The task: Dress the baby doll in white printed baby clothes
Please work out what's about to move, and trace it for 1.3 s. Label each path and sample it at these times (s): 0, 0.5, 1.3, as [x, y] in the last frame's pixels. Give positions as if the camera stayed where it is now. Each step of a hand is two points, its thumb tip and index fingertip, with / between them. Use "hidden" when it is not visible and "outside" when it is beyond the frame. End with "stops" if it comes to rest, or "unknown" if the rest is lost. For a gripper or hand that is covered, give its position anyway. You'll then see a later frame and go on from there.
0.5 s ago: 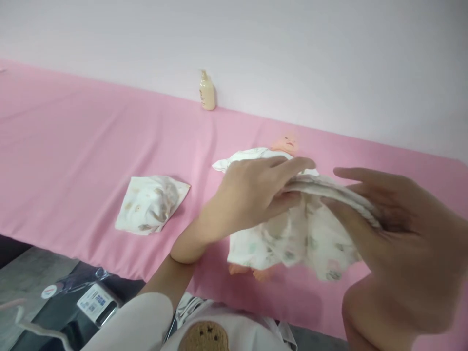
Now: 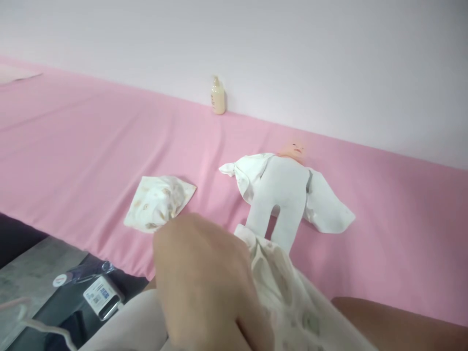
white printed baby pants: [291, 297] [291, 250] [273, 241]
left hand: [199, 237]/[198, 227] [338, 192]/[335, 211] [270, 193]/[272, 195]

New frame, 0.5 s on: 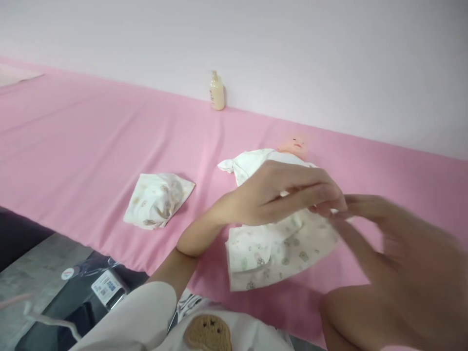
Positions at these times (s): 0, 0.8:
white printed baby pants: [282, 249] [270, 238]
left hand: [332, 188]/[329, 209] [268, 189]/[270, 192]

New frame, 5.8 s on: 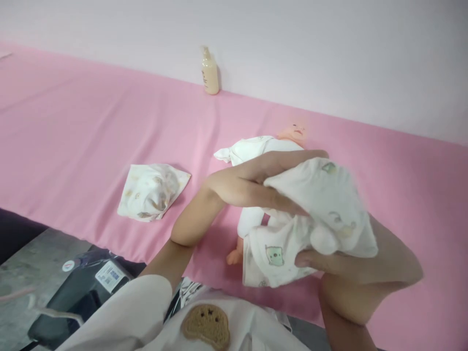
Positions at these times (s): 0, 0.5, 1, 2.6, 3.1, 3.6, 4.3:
white printed baby pants: [307, 219] [315, 211] [323, 204] [268, 227] [259, 223] [260, 217] [259, 231]
baby doll: [282, 148] [282, 148] [282, 148] [283, 173] [280, 181] [276, 182] [280, 182]

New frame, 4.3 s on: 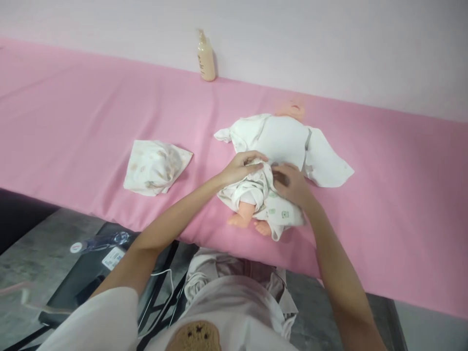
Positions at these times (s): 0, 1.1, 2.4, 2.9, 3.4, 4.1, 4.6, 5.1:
left hand: [265, 166]/[267, 162] [268, 170]/[269, 166] [268, 185]/[273, 185] [269, 173]/[274, 182] [274, 179]/[274, 176] [273, 183]/[274, 178] [268, 176]/[271, 170] unknown
right hand: [273, 180]/[267, 174] [267, 183]/[270, 185] [275, 172]/[267, 177] [276, 170]/[268, 173] [271, 183]/[270, 174] [272, 179]/[271, 174] [267, 200]/[266, 179] [272, 199]/[271, 177]

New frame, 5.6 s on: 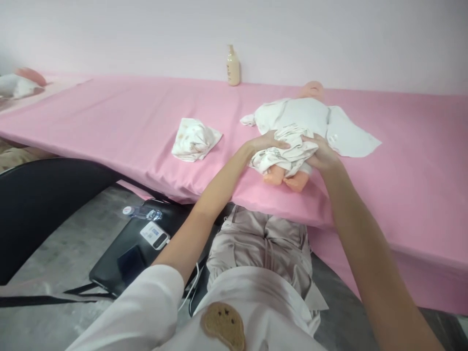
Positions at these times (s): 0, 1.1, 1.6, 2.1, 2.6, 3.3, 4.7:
white printed baby pants: [285, 151] [284, 151] [284, 151] [282, 150] [286, 153] [285, 153] [303, 164]
left hand: [292, 145]/[296, 135] [288, 136]/[293, 137] [287, 139]/[291, 143] [290, 122]/[285, 133] [291, 130]/[280, 141] [287, 125]/[278, 137] [307, 156]/[295, 153]
right hand: [297, 135]/[295, 135] [297, 136]/[292, 135] [301, 143]/[299, 135] [296, 139]/[295, 132] [310, 127]/[308, 140] [322, 133]/[314, 128] [308, 130]/[308, 127]

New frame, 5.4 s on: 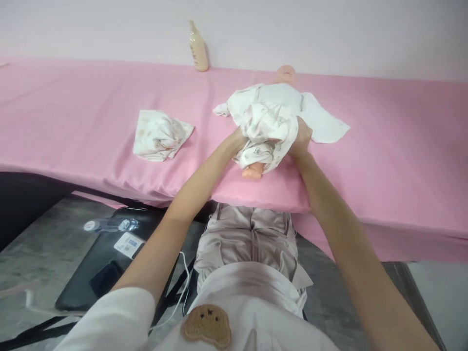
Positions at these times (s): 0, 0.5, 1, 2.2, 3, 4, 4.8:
white printed baby pants: [268, 137] [281, 141] [271, 137] [288, 128] [279, 146] [277, 160] [275, 156]

